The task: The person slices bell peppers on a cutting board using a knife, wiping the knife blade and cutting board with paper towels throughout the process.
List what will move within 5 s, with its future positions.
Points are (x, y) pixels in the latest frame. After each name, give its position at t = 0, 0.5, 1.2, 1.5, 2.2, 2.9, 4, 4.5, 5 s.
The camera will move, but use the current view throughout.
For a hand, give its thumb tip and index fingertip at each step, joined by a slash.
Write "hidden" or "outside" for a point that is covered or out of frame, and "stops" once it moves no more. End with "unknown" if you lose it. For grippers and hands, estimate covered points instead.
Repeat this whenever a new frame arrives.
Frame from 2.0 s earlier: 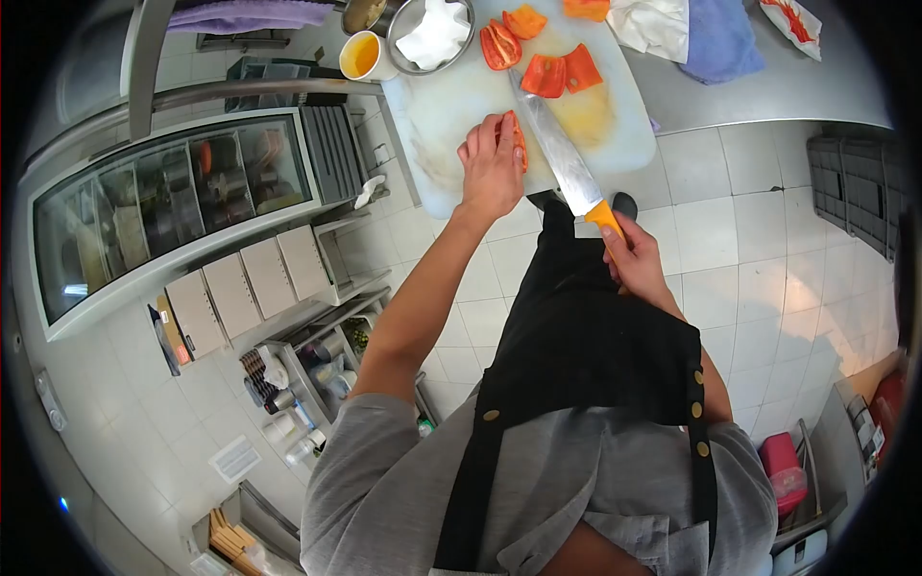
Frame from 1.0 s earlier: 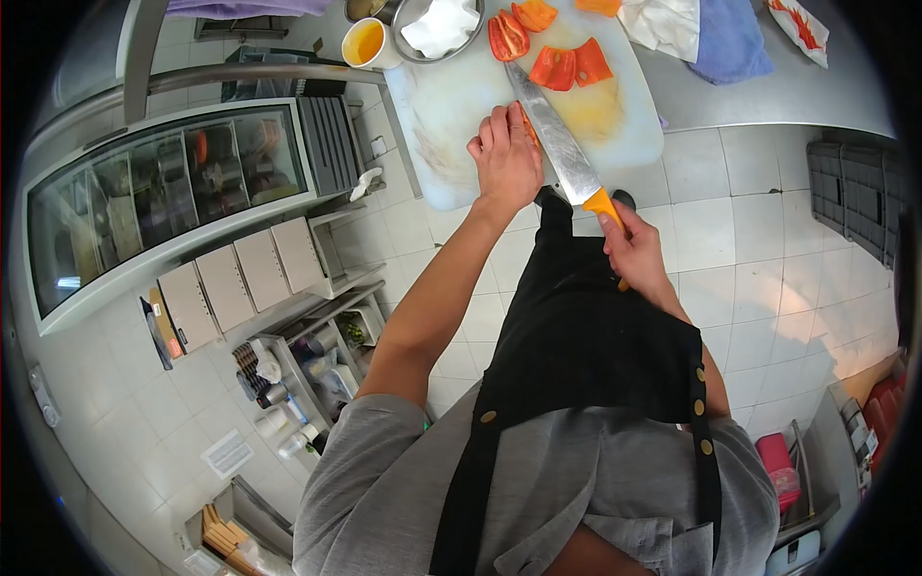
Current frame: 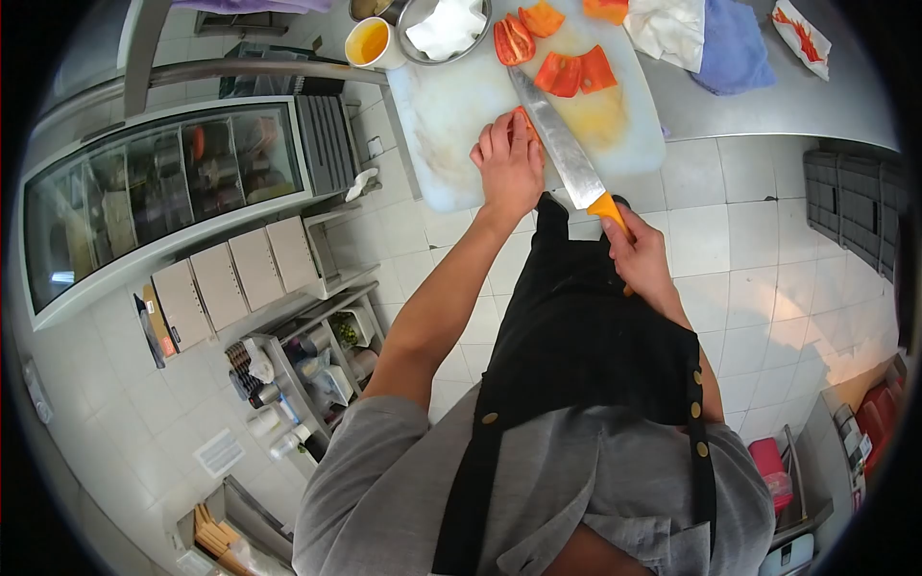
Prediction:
chef's knife with orange handle: (571, 158) (574, 156) (569, 155) (568, 154) (568, 154) (565, 153) (574, 164) (567, 163) (576, 181)
left hand: (536, 146)/(519, 112) (536, 148)/(518, 111) (537, 149)/(517, 111) (534, 148)/(522, 117) (535, 151)/(531, 134) (535, 163)/(530, 137) (533, 168)/(533, 154) stops
right hand: (605, 220)/(606, 207) (611, 220)/(611, 207) (607, 219)/(608, 207) (605, 217)/(608, 204) (603, 216)/(606, 203) (597, 215)/(604, 203) (613, 226)/(620, 211) (602, 228)/(609, 213) (610, 252)/(618, 234)

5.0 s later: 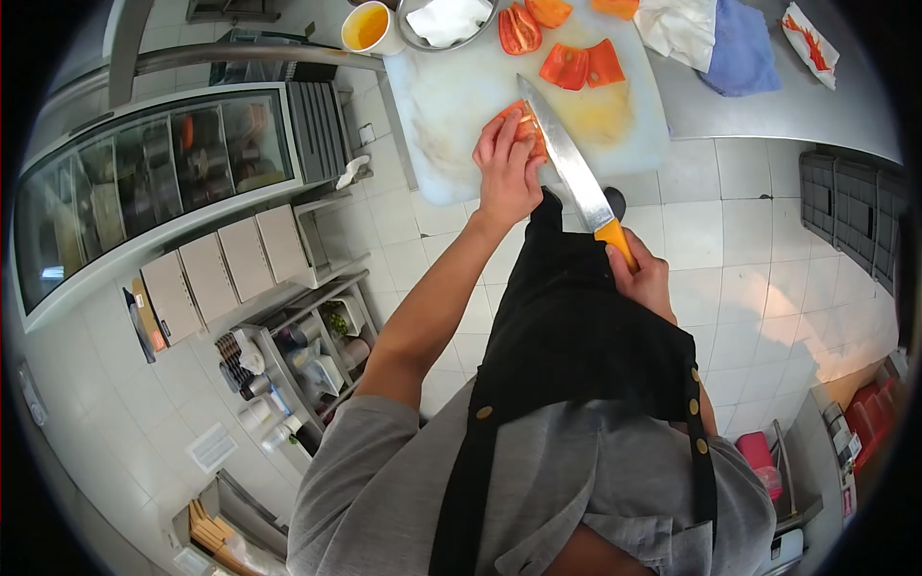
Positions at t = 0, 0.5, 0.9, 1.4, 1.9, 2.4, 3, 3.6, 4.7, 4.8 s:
chef's knife with orange handle: (578, 176) (575, 171) (570, 166) (564, 166) (564, 168) (561, 179) (569, 193) (560, 180) (552, 182) (547, 169)
left hand: (537, 159)/(531, 146) (538, 157)/(534, 144) (537, 159)/(532, 143) (526, 156)/(528, 142) (528, 154)/(529, 141) (529, 154)/(531, 137) (526, 156)/(521, 128) (517, 152)/(514, 135) (510, 148)/(509, 131) (508, 148)/(508, 130)
right hand: (611, 248)/(619, 230) (607, 236)/(615, 222) (600, 235)/(607, 220) (590, 230)/(597, 216) (578, 238)/(587, 225) (571, 248)/(585, 234) (593, 261)/(595, 248) (580, 244)/(581, 232) (570, 247)/(579, 234) (567, 236)/(576, 224)

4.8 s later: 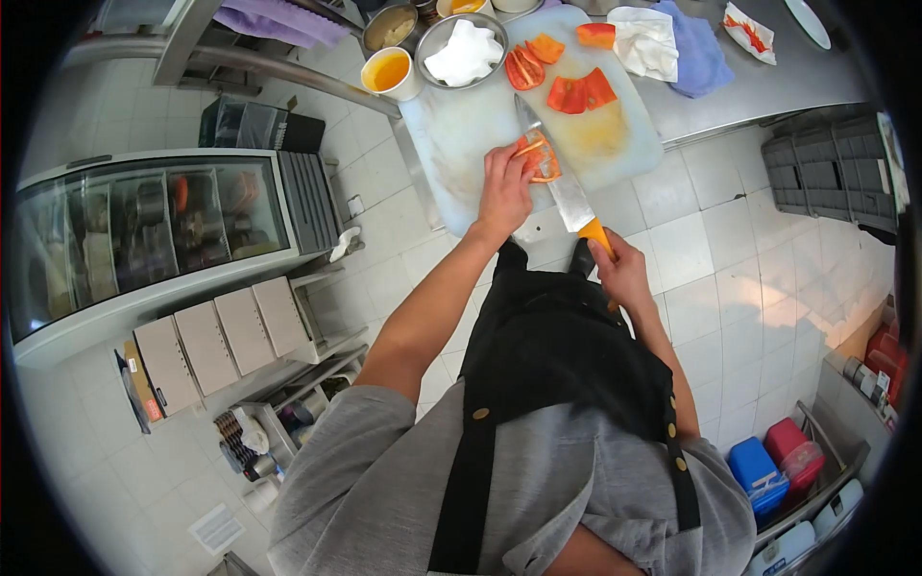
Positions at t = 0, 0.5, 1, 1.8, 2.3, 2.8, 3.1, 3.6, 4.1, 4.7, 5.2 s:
chef's knife with orange handle: (565, 187) (573, 213) (554, 197) (556, 215) (538, 202) (523, 228) (587, 240) (646, 255) (684, 279) (688, 238) (677, 225)
pepper membrane trimming: hidden hidden (536, 151) (534, 163) (530, 162) (529, 132) (523, 78) outside outside stops
crumpled white paper towel: (644, 42) (644, 42) (644, 42) (644, 42) (644, 42) (644, 42) (644, 42) (644, 42) (684, 7) (491, 122) (486, 115)
left hand: (527, 173)/(526, 156) (521, 173)/(523, 157) (521, 180)/(520, 160) (547, 142)/(536, 134) (545, 146)/(535, 137) (528, 145)/(525, 124) (522, 85)/(520, 69) outside (677, 11)/outside (496, 122)/(490, 117) (477, 106)/(475, 97)
right hand: (593, 243)/(597, 233) (605, 267)/(607, 258) (578, 253)/(585, 241) (591, 273)/(597, 261) (571, 250)/(576, 238) (565, 278)/(568, 266) (620, 306)/(624, 286) (652, 324)/(655, 309) (670, 342)/(670, 330) (689, 301)/(683, 291) (668, 297)/(678, 288)

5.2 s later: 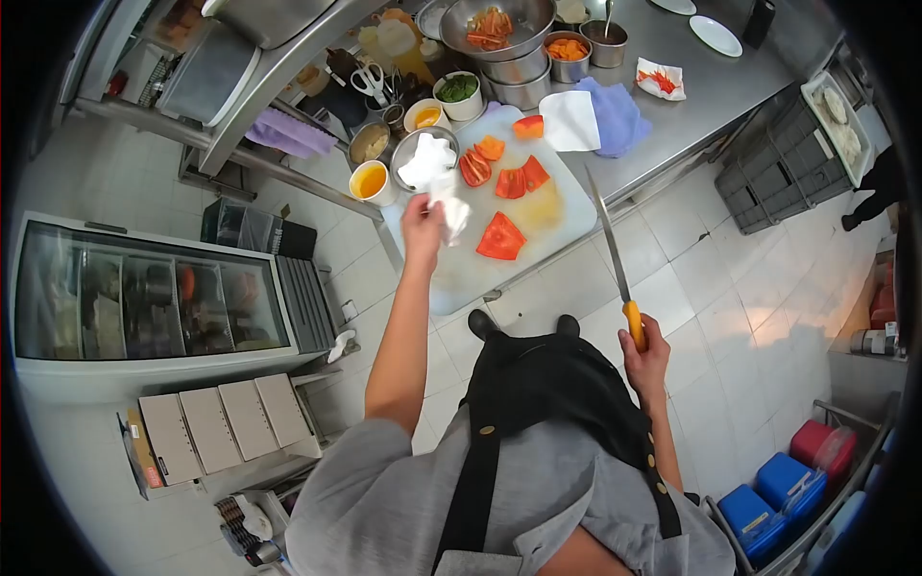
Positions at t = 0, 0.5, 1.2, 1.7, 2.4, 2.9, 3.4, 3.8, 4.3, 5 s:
chef's knife with orange handle: (618, 268) (523, 256) (569, 277) (561, 297) (558, 295) (550, 287) (551, 289) (546, 286) (527, 270) (580, 138)
red bell pepper piece: (500, 238) (505, 238) (514, 239) (516, 250) (512, 254) (506, 256) stops
crumpled white paper towel: (448, 210) (475, 210) (425, 216) stops
left hand: (440, 204)/(438, 197) (478, 214)/(455, 215) (520, 245)/(511, 221) (508, 259)/(500, 233) (508, 265)/(500, 237) (504, 274)/(496, 244) (503, 273)/(494, 243) (504, 273)/(492, 244) (495, 278)/(491, 256) (459, 54)/(483, 15)
right hand: (624, 330)/(632, 321) (565, 313)/(565, 286) (594, 329)/(590, 322) (590, 343)/(588, 335) (588, 340)/(587, 335) (578, 331)/(578, 324) (583, 332)/(583, 322) (582, 328)/(580, 319) (560, 305)/(555, 304) (623, 199)/(612, 206)

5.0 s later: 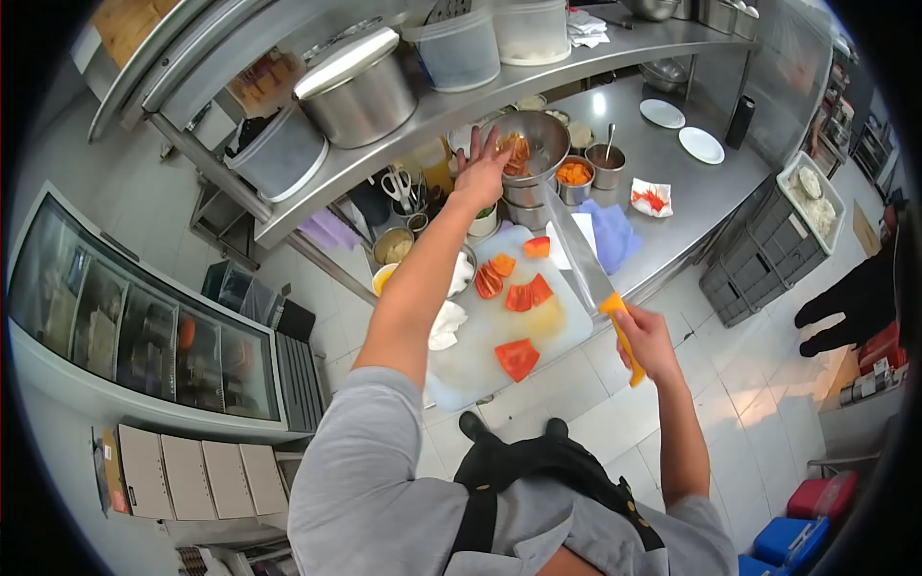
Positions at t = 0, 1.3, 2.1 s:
chef's knife with orange handle: (586, 264) (597, 363) (481, 317)
red bell pepper piece: (517, 359) (516, 329) (509, 313)
crumpled white paper towel: (447, 325) (496, 312) (498, 339)
left hand: (488, 179)/(512, 145) (502, 313)/(498, 305) (513, 341)/(494, 339)
right hand: (618, 313)/(609, 318) (622, 404)/(617, 401) (531, 381)/(533, 359)

